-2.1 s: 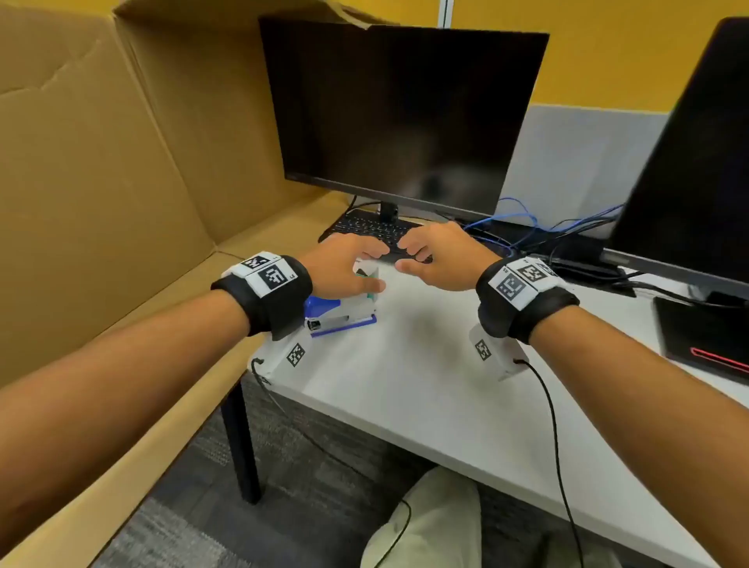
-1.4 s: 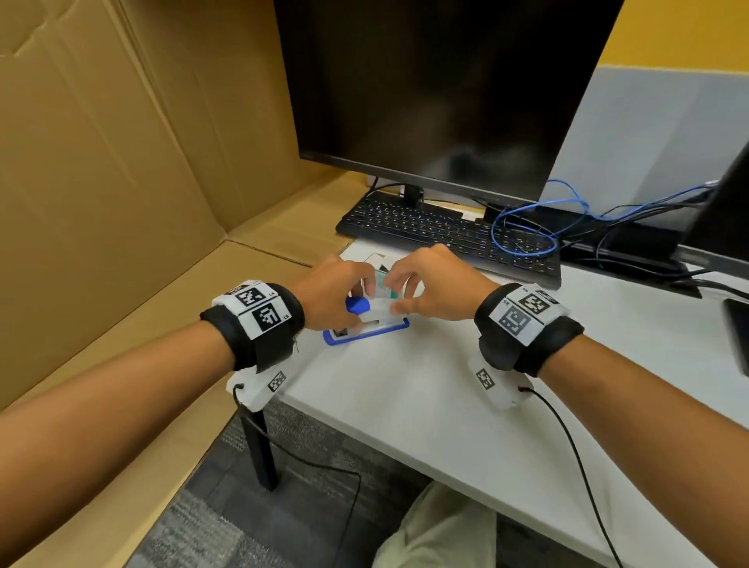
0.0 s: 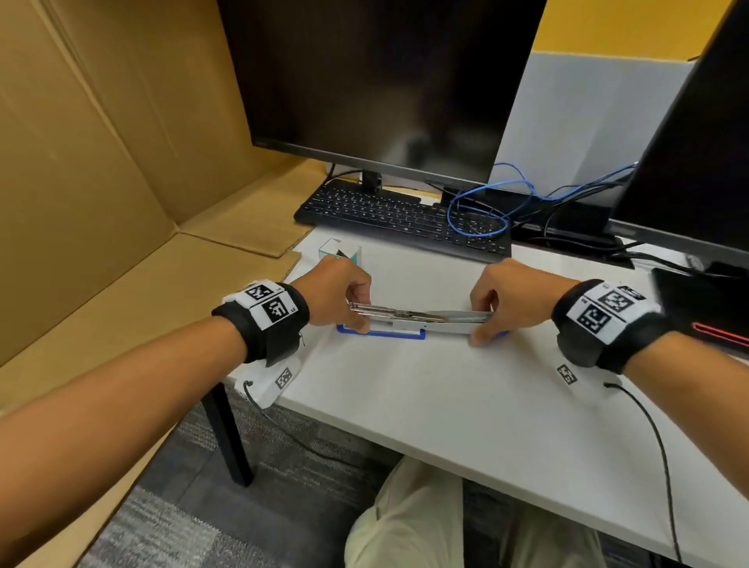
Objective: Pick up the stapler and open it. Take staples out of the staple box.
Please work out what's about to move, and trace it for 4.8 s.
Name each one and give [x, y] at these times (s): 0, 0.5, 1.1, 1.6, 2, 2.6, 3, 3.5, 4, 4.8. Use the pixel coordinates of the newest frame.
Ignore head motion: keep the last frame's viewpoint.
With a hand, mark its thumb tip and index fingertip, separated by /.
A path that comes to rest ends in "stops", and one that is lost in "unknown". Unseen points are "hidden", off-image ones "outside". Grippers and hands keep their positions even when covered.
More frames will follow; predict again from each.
blue and white stapler: [404, 321] [405, 323] [417, 324] stops
small white and green staple box: [341, 253] [341, 253] [361, 273] [431, 289] [434, 293] stops
left hand: [368, 332]/[360, 313] [370, 335]/[362, 312] [367, 262]/[364, 245] [438, 282]/[428, 265] [427, 291]/[436, 269] [428, 293]/[440, 274] [425, 294]/[441, 283] [435, 295]/[422, 277] stops
right hand: [469, 343]/[488, 328] [454, 343]/[457, 321] [437, 337]/[458, 319] [429, 288]/[440, 260] [445, 280]/[436, 256] [457, 274]/[445, 269] [457, 271]/[449, 281] [448, 282]/[440, 290] [443, 278]/[443, 276] [444, 277]/[440, 276]

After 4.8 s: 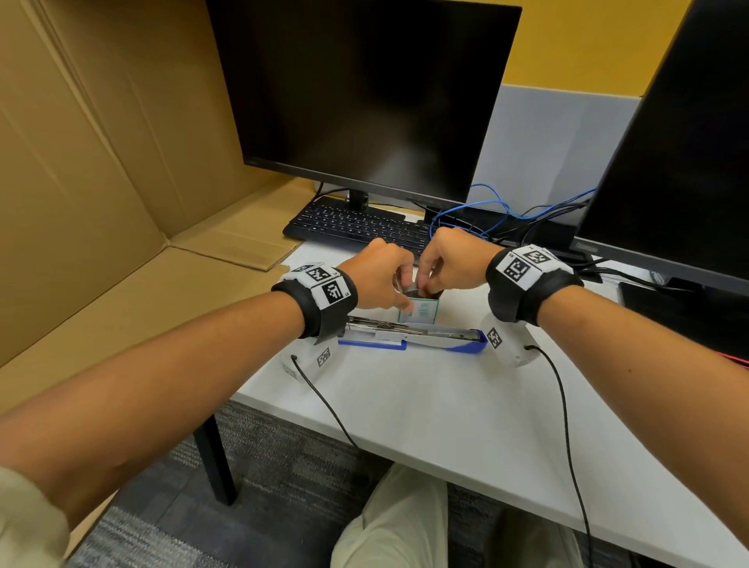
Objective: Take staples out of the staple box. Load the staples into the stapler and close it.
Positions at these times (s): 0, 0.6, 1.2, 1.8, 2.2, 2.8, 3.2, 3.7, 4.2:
blue and white stapler: [403, 336] [403, 336] [403, 336] [403, 336] [403, 336] [403, 336] [403, 336] [403, 336] [375, 333]
small white and green staple box: [419, 307] [416, 304] [417, 307] [416, 304] [369, 288] [346, 283] [345, 283] [344, 279] [342, 274]
silver strip of staples: [415, 279] [414, 265] [421, 254] [426, 263] [421, 289] [409, 309] [400, 321] [392, 302] [377, 321]
left hand: [417, 309]/[405, 287] [414, 274]/[412, 263] [415, 304]/[422, 244] [412, 299]/[422, 261] [370, 277]/[371, 264] [340, 272]/[343, 267] [337, 275]/[343, 265] [393, 311]/[394, 295] [357, 318]/[360, 323]
right hand: [423, 290]/[420, 289] [423, 262]/[418, 255] [429, 262]/[430, 260] [433, 268]/[435, 262] [423, 293]/[423, 284] [409, 314]/[410, 306] [403, 327]/[405, 321] [388, 317]/[392, 307] [384, 338]/[385, 326]

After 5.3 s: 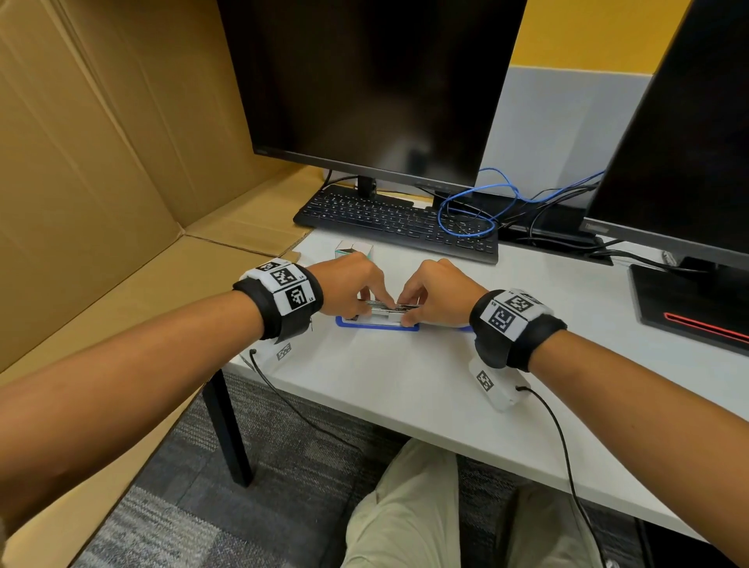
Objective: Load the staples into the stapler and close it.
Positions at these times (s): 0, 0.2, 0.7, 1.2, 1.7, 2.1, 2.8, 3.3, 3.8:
blue and white stapler: [386, 317] [387, 318] [391, 317] [414, 315] [413, 311] [403, 329] [407, 327] [366, 314] [337, 300]
left hand: [368, 311]/[392, 304] [368, 312]/[382, 306] [355, 312]/[376, 301] [374, 315]/[393, 303] [389, 326]/[402, 277] [385, 346]/[406, 281] [391, 325]/[393, 305] [351, 315]/[354, 291] [324, 301]/[328, 280]
right hand: [400, 321]/[400, 310] [398, 321]/[400, 310] [415, 329]/[412, 314] [470, 320]/[468, 305] [435, 291]/[438, 260] [418, 316]/[392, 305] [412, 310]/[419, 308] [378, 313]/[374, 298] [348, 295]/[346, 283]

